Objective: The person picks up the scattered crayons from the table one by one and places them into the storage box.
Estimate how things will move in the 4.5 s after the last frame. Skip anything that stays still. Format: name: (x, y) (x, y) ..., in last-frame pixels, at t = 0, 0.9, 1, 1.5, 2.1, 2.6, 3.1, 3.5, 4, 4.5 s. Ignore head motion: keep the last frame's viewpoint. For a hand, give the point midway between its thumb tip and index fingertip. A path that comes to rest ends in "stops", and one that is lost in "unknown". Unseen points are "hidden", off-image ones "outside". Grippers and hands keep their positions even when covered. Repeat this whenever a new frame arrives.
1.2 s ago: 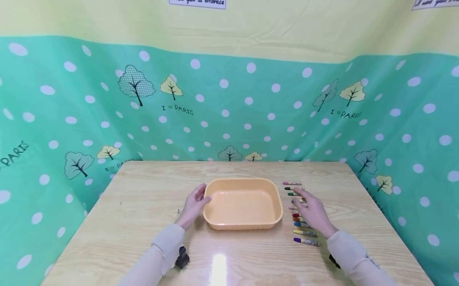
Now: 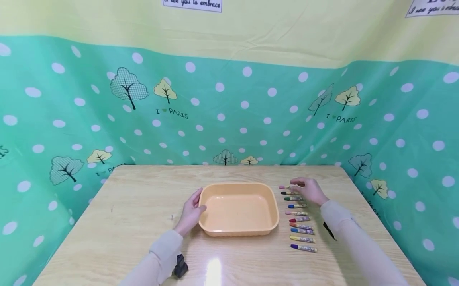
pink crayon: (288, 188) (287, 186) (287, 186) (286, 182) (279, 179) (259, 184) (248, 190) (244, 193) stops
right hand: (289, 185) (285, 188) (285, 188) (284, 183) (275, 179) (256, 185) (244, 191) (240, 194) stops

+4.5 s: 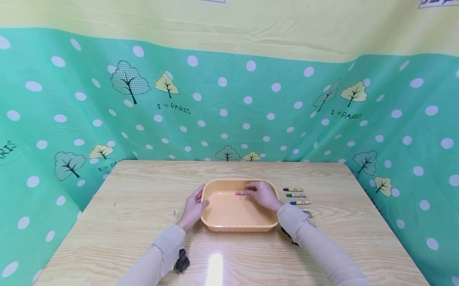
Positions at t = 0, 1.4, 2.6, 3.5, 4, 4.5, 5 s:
black crayon: (293, 190) (293, 190) (292, 190) (283, 182) (265, 182) (254, 187) (246, 189)
right hand: (242, 191) (287, 182) (291, 191) (281, 182) (262, 184) (251, 189) (242, 191)

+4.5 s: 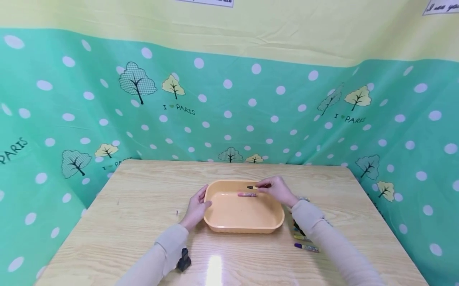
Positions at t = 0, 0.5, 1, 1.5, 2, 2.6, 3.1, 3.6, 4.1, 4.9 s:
black crayon: (257, 188) (249, 191) (247, 195) stops
green crayon: (299, 198) (299, 198) (299, 198) (299, 198) (299, 198) (299, 198) (299, 198) (299, 198) (298, 198) (295, 186)
right hand: (254, 190) (245, 192) (243, 195) (243, 195) (243, 193) (256, 184) (288, 188) (297, 197) (297, 199) (293, 187)

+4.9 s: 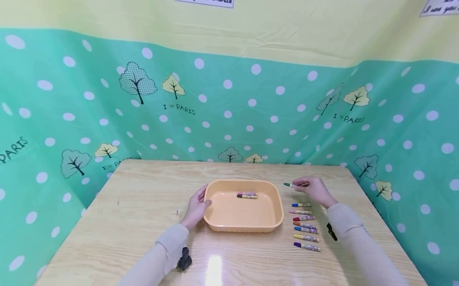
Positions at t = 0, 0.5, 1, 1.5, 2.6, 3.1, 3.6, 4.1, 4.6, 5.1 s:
green crayon: (294, 186) (276, 185) (260, 189) (253, 191) (248, 197) stops
right hand: (293, 187) (274, 186) (257, 190) (250, 193) (244, 197) (244, 195) (244, 191) (255, 186) (282, 190) (298, 198)

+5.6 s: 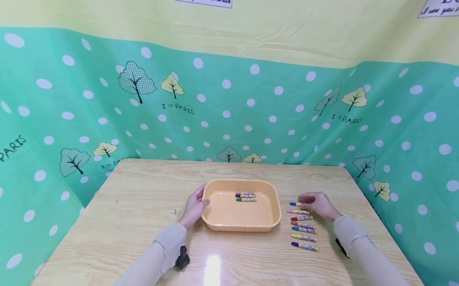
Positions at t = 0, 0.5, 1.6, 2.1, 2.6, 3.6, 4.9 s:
blue crayon: (300, 204) (299, 204) (273, 187) (259, 192) (249, 195) (246, 203) (246, 203)
right hand: (298, 203) (298, 205) (272, 188) (257, 193) (246, 197) (242, 200) (272, 193)

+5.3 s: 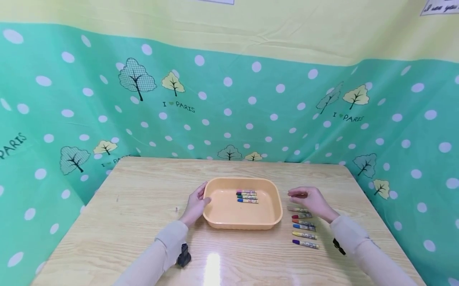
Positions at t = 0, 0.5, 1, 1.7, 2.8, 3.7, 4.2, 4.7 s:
pale peach crayon: (299, 210) (299, 210) (299, 209) (295, 192) (251, 196) (248, 210) stops
right hand: (289, 198) (297, 208) (295, 210) (291, 192) (247, 197) (244, 201) (244, 196) (266, 192)

